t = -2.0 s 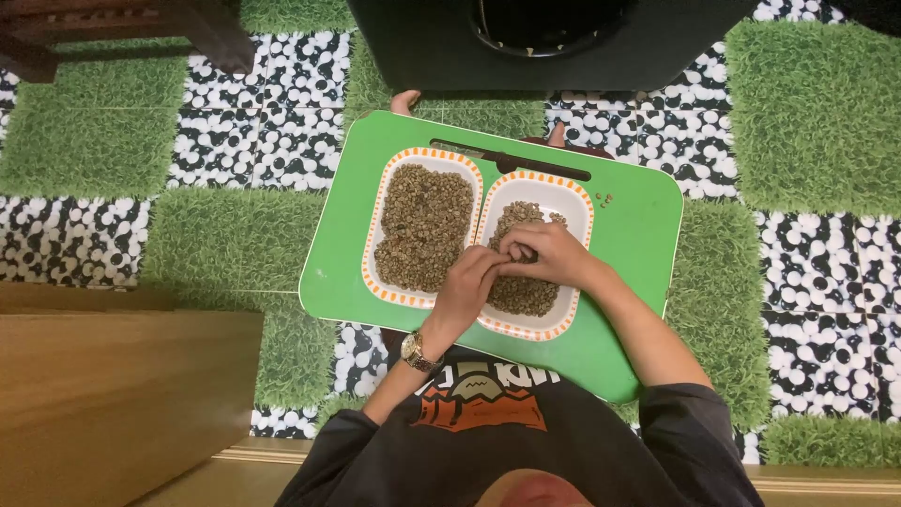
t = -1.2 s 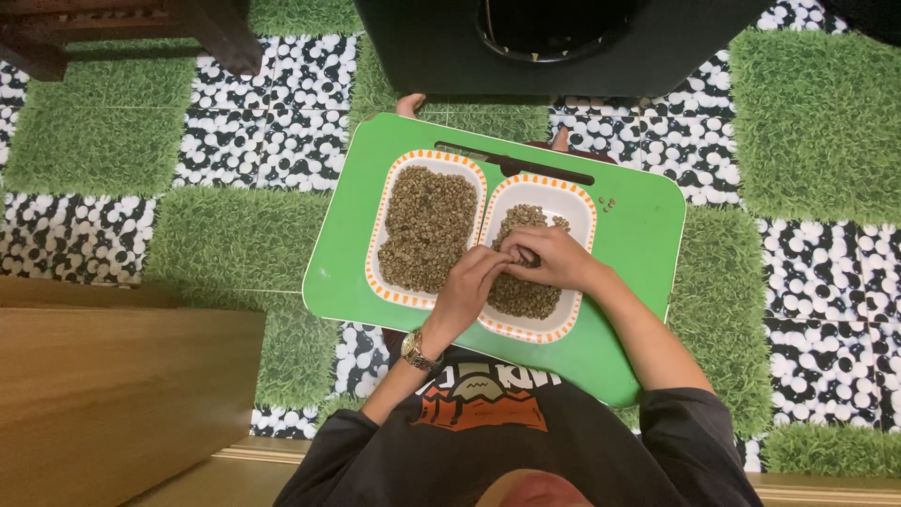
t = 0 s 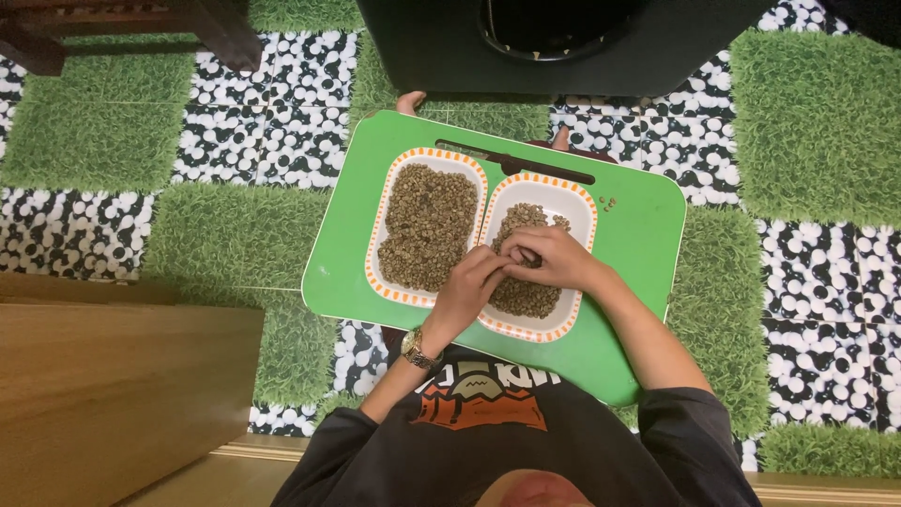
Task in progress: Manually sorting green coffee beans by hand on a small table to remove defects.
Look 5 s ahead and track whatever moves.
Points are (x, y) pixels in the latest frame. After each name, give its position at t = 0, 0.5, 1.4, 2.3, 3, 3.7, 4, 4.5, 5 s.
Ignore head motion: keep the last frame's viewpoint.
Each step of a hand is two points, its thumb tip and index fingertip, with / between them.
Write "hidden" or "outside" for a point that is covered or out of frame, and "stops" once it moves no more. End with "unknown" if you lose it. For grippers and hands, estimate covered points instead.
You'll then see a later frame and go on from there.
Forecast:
green coffee bean: hidden hidden hidden hidden hidden hidden (450, 232) (466, 239) (502, 261)
left hand: (504, 269)/(512, 266) (510, 279)/(513, 259) (509, 281)/(512, 250) (442, 222)/(438, 201) (440, 227)/(442, 224) (442, 227)/(441, 221) (449, 233)/(444, 233) (466, 243)/(464, 239) (503, 263)/(501, 264)
right hand: (505, 267)/(507, 256) (509, 267)/(502, 251) (504, 271)/(492, 241) (522, 259)/(503, 252) (513, 254)/(507, 255) (509, 253)/(506, 253) (507, 252)/(504, 254) (504, 253)/(503, 254) (504, 259)/(507, 259)

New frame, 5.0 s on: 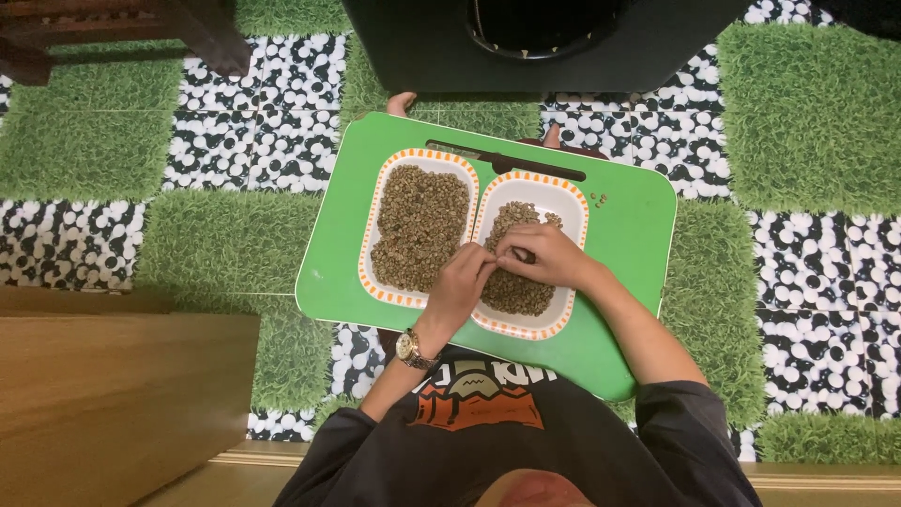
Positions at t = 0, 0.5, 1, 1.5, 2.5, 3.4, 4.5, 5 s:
green coffee bean: hidden hidden hidden hidden hidden hidden (461, 225) (488, 236)
left hand: (497, 261)/(495, 262) (506, 264)/(494, 269) (508, 266)/(495, 271) (516, 271)/(503, 272) (414, 234)/(432, 219) (442, 227)/(437, 232) (462, 230)/(461, 222) (493, 243)/(485, 235)
right hand: (498, 257)/(501, 257) (497, 265)/(506, 264) (503, 258)/(510, 260) (505, 246)/(510, 253) (503, 248)/(505, 250) (498, 251)/(503, 251) (491, 243)/(490, 230) (493, 240)/(489, 238)

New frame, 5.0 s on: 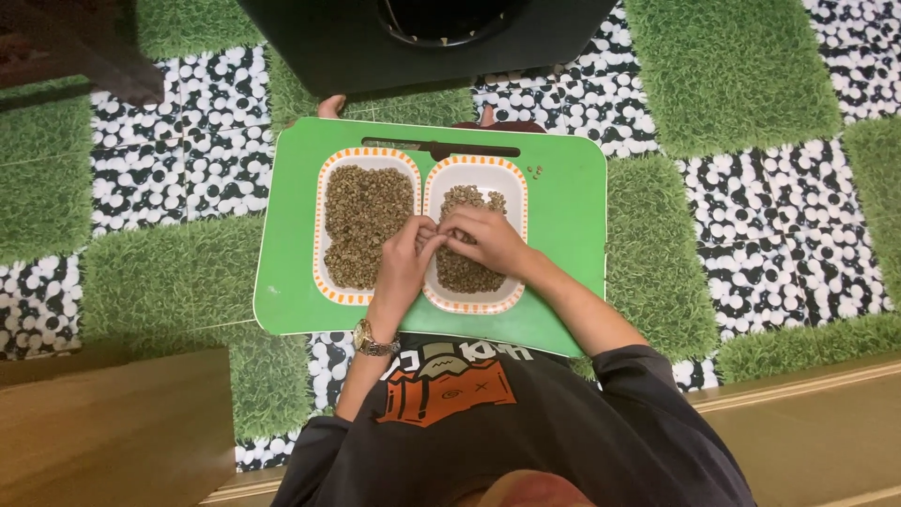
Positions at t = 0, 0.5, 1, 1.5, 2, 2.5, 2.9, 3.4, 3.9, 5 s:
left hand: (445, 237)/(436, 230) (435, 233)/(433, 222) (454, 244)/(452, 228) (387, 229)/(367, 217) (382, 229)/(383, 228) (385, 231)/(383, 228) (380, 225)/(382, 218) (434, 235)/(425, 210) (458, 246)/(454, 207) (390, 228)/(386, 222)
right hand: (445, 235)/(441, 233) (452, 225)/(459, 236) (453, 221)/(463, 227) (452, 221)/(462, 227) (449, 225)/(458, 231) (450, 226)/(460, 233) (450, 228)/(460, 234) (446, 233)/(456, 237) (449, 238)/(457, 243) (460, 235)/(463, 236)

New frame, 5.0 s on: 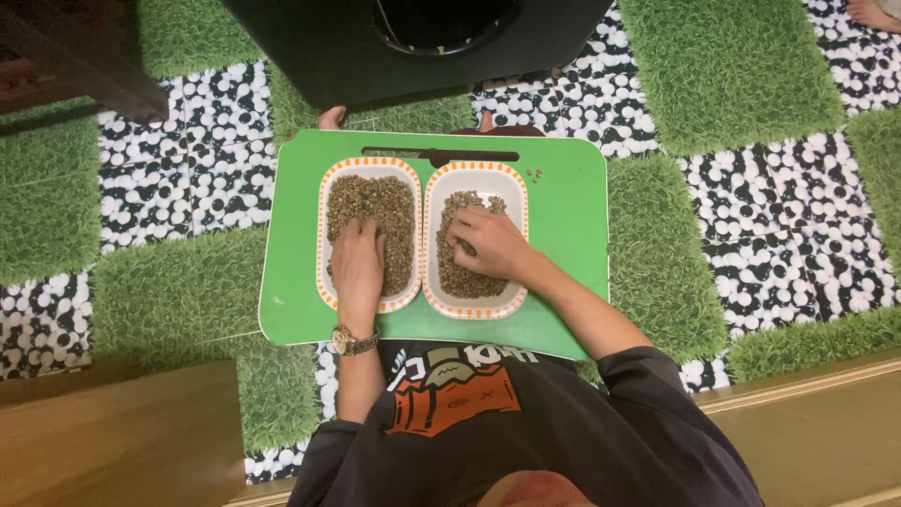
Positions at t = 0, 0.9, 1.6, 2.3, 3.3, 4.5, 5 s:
left hand: (386, 237)/(382, 231) (383, 232)/(383, 234) (414, 234)/(414, 229) (448, 246)/(450, 238) (421, 228)/(423, 215) (393, 239)/(391, 229) (391, 245)/(388, 236)

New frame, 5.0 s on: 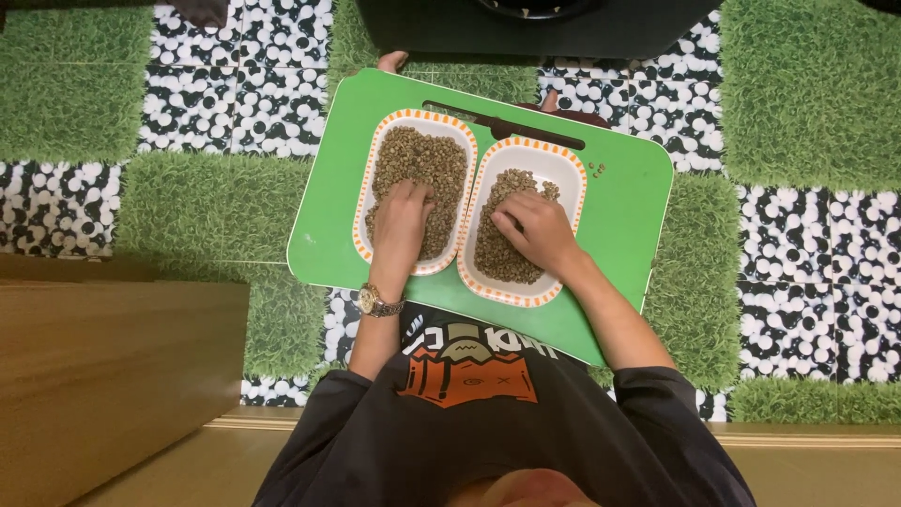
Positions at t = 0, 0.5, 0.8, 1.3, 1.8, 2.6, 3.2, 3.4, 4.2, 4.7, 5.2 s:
green coffee bean: hidden hidden (432, 197) (492, 214) (494, 215) (494, 216) (496, 219) (492, 221) hidden hidden hidden
left hand: (432, 207)/(431, 197) (434, 207)/(429, 201) (435, 203)/(428, 200) (491, 215)/(492, 214) (493, 219)/(495, 217) (492, 220)/(493, 219) (494, 224)/(490, 225) (492, 225)/(488, 227) (498, 231)/(494, 224) (505, 249)/(511, 224) (416, 188)/(402, 161)
right hand: (493, 210)/(499, 217) (492, 212)/(497, 218) (492, 213)/(497, 219) (494, 212)/(499, 220) (495, 214)/(500, 220) (496, 213)/(495, 215) (501, 218)/(506, 218) (494, 219)/(498, 221) (494, 221)/(506, 226) (496, 229)/(495, 206) (493, 216)/(495, 196)

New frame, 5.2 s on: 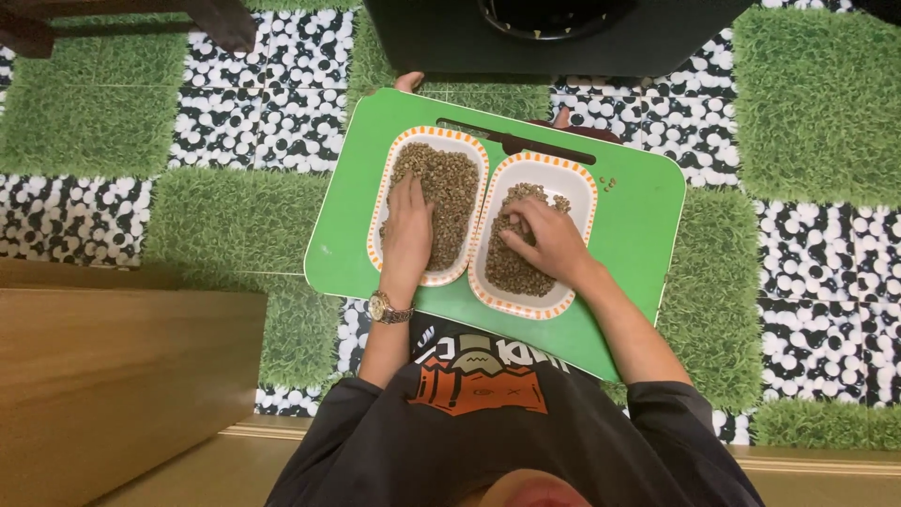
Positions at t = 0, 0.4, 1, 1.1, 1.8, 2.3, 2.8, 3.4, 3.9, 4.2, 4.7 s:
green coffee bean: hidden hidden (445, 204) (450, 206) (502, 227) (507, 228) stops
left hand: (431, 203)/(418, 178) (439, 211)/(441, 199) (444, 209)/(446, 203) (448, 210)/(451, 203) (503, 237)/(505, 228) (507, 237)/(510, 227) (507, 234)/(511, 226) (506, 231)/(511, 231) (507, 234)/(507, 239) (509, 234)/(505, 243) (505, 228)/(510, 230)
right hand: (505, 230)/(507, 211) (505, 229)/(505, 214) (504, 232)/(504, 220) (504, 232)/(504, 220) (507, 233)/(503, 227) (506, 231)/(508, 228) (507, 230)/(512, 227) (510, 231)/(515, 226) (508, 232)/(510, 226) (507, 233)/(510, 228) (511, 230)/(517, 230)

